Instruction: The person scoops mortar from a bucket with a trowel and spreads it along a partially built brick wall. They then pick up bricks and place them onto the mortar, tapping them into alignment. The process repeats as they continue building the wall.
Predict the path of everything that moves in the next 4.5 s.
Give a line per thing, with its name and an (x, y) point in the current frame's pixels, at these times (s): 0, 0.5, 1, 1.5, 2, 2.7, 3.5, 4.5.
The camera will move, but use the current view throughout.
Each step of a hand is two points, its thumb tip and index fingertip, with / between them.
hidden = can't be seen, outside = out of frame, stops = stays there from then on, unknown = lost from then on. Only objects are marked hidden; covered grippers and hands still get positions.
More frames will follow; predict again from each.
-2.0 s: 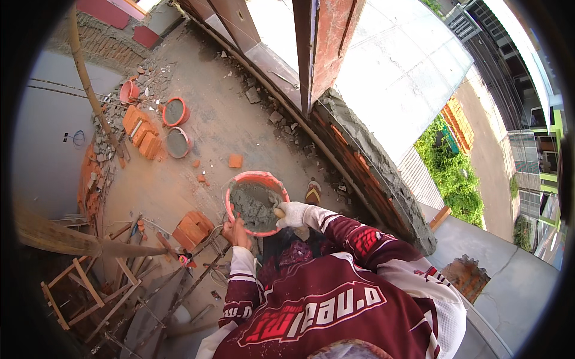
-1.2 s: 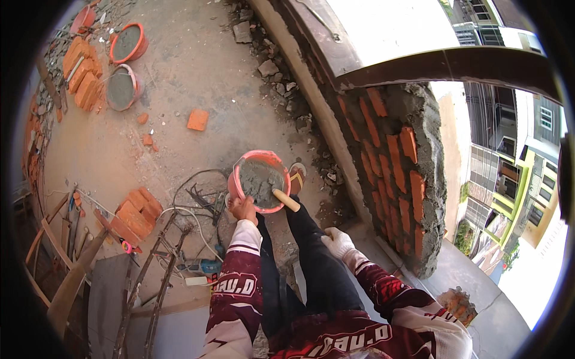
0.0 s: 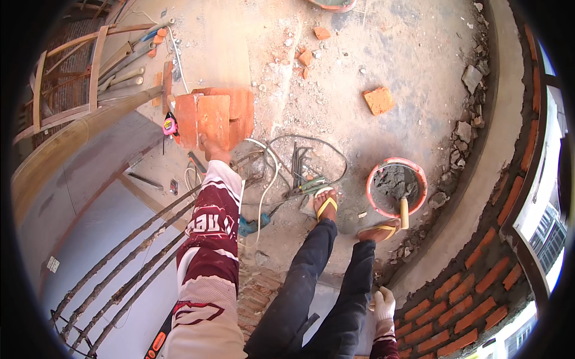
full orange brick: (214, 119) (214, 104) (380, 237) hidden (500, 349) (517, 308) (522, 305) (514, 309)
left hand: (199, 131)/(214, 140) (208, 109)/(212, 110) (338, 239)/(327, 217) outside (330, 338)/(317, 318) (271, 301)/(264, 291) (278, 296)/(268, 284) (262, 300)/(258, 291)
right hand: (378, 293)/(380, 289) (371, 291)/(376, 285) (387, 280)/(381, 262) unknown

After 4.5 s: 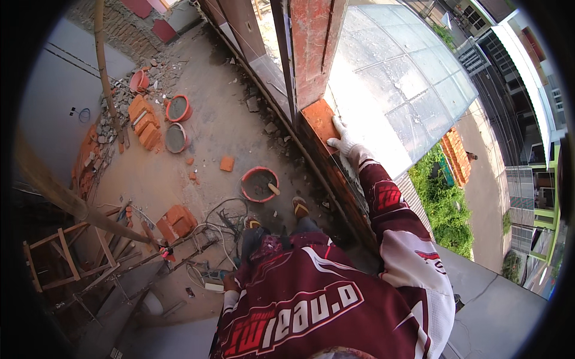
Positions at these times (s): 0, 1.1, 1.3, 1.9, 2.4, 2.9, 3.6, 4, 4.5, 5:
full orange brick with pale stains: hidden hidden hidden hidden hidden (168, 222) (168, 222) (168, 222) (165, 238) (167, 228)
left hand: (236, 275)/(232, 272) (233, 260)/(224, 258) (235, 258)/(227, 255) (232, 264)/(226, 263) (240, 259)/(233, 255) (247, 259)/(252, 264) (239, 242)/(234, 237) (209, 217)/(202, 217) (175, 226)/(167, 225) (179, 219)/(169, 220)
right hand: (329, 141)/(336, 117) (327, 150)/(336, 115) (324, 148)/(335, 115) (323, 145)/(334, 114) (332, 136)/(339, 114) (281, 212)/(280, 199) (305, 228)/(312, 226) (288, 233)/(292, 229) (294, 233)/(302, 231) (272, 231)/(279, 227)

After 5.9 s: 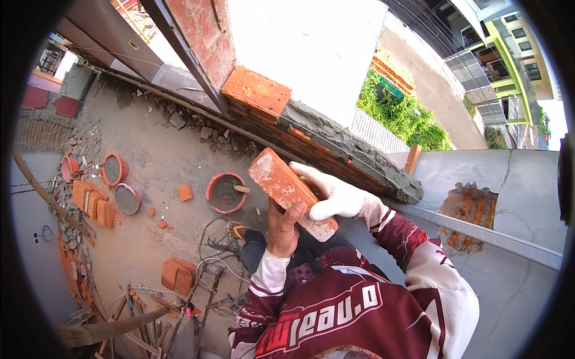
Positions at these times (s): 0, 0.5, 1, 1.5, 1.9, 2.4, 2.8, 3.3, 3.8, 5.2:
full orange brick with pale stains: (292, 194) (370, 159) (237, 237) (202, 251) (206, 264) (206, 261) (216, 260) (236, 257) (236, 271) (246, 261)
orange half brick: (185, 192) (185, 192) (185, 192) (185, 192) (184, 194) (187, 215) (207, 197) (324, 99) (296, 116) (296, 116)
left hand: (301, 203)/(289, 178) (251, 228)/(245, 222) (284, 244)/(258, 243) (215, 266)/(214, 263) (209, 277)/(216, 277) (211, 275)/(215, 271) (217, 272)/(222, 267) (234, 276)/(234, 266) (235, 286)/(235, 274) (246, 277)/(244, 266)
right hand: (310, 215)/(295, 166) (388, 158)/(355, 119) (248, 243)/(249, 211) (196, 230)/(198, 214) (192, 198)/(181, 186) (186, 222)/(194, 203) (213, 225)/(213, 172) (328, 118)/(334, 80) (302, 136)/(303, 93) (301, 135)/(305, 92)

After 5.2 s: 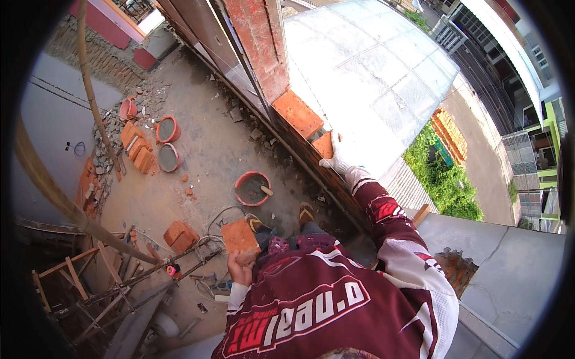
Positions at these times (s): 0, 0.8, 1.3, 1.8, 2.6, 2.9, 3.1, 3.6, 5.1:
full orange brick with pale stains: (240, 239) (244, 232) (239, 230) (241, 210) (383, 181) (361, 188) (355, 183) (348, 185) (347, 193)
left hand: (234, 252)/(237, 245) (240, 249)/(243, 241) (235, 247)/(238, 238) (234, 234)/(236, 223) (339, 205)/(325, 181) (227, 238)/(225, 242) (229, 265)/(227, 268) (220, 253)/(216, 252) (233, 234)/(228, 230)
right hand: (322, 162)/(337, 128) (325, 158)/(333, 132) (320, 160)/(330, 134) (334, 143)/(352, 125) (384, 190)/(398, 162) (364, 205)/(368, 171) (359, 204)/(362, 170) (355, 203)/(360, 171) (357, 210)/(369, 180)

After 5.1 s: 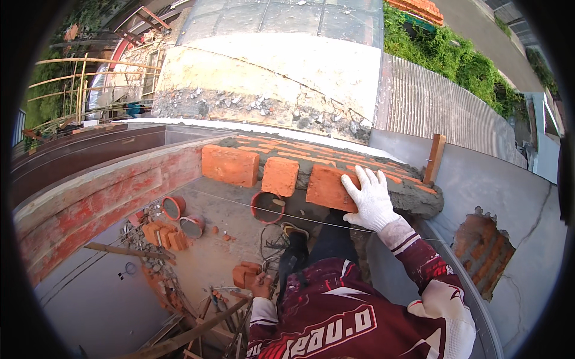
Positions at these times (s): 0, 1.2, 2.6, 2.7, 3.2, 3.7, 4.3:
left hand: (269, 276)/(264, 272) (271, 288)/(268, 285) (287, 270)/(281, 265) (284, 267)/(278, 262) (256, 244)/(256, 239) (230, 182)/(231, 181) (222, 172)/(225, 173)
right hand: (353, 212)/(346, 175) (353, 214)/(347, 179) (352, 208)/(348, 169) (353, 205)/(352, 166) (313, 201)/(316, 172) (240, 161)/(240, 146) (242, 163)/(242, 149)

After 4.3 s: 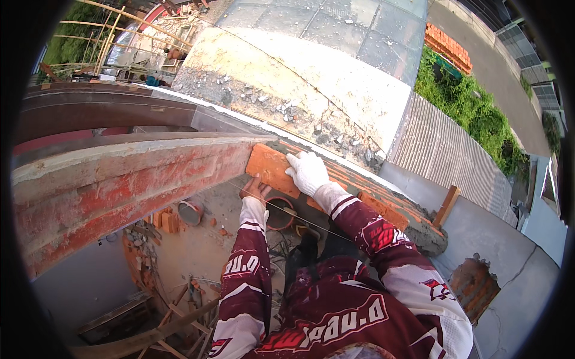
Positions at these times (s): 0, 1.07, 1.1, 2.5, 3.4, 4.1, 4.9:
full orange brick with pale stains: (385, 210) (385, 210) (385, 210) (377, 214) (378, 217) (376, 218) (381, 220)
left hand: (257, 173)/(258, 174) (261, 183)/(264, 184) (264, 184)/(267, 186) (248, 179)/(272, 180) (264, 190)/(280, 198) (250, 216)/(256, 223) (264, 243)/(261, 243)
right hand: (288, 172)/(290, 158) (297, 169)/(300, 153) (301, 167)/(304, 151) (377, 195)/(385, 177) (383, 236)/(398, 205) (388, 235)/(385, 210) (434, 209)/(439, 193)

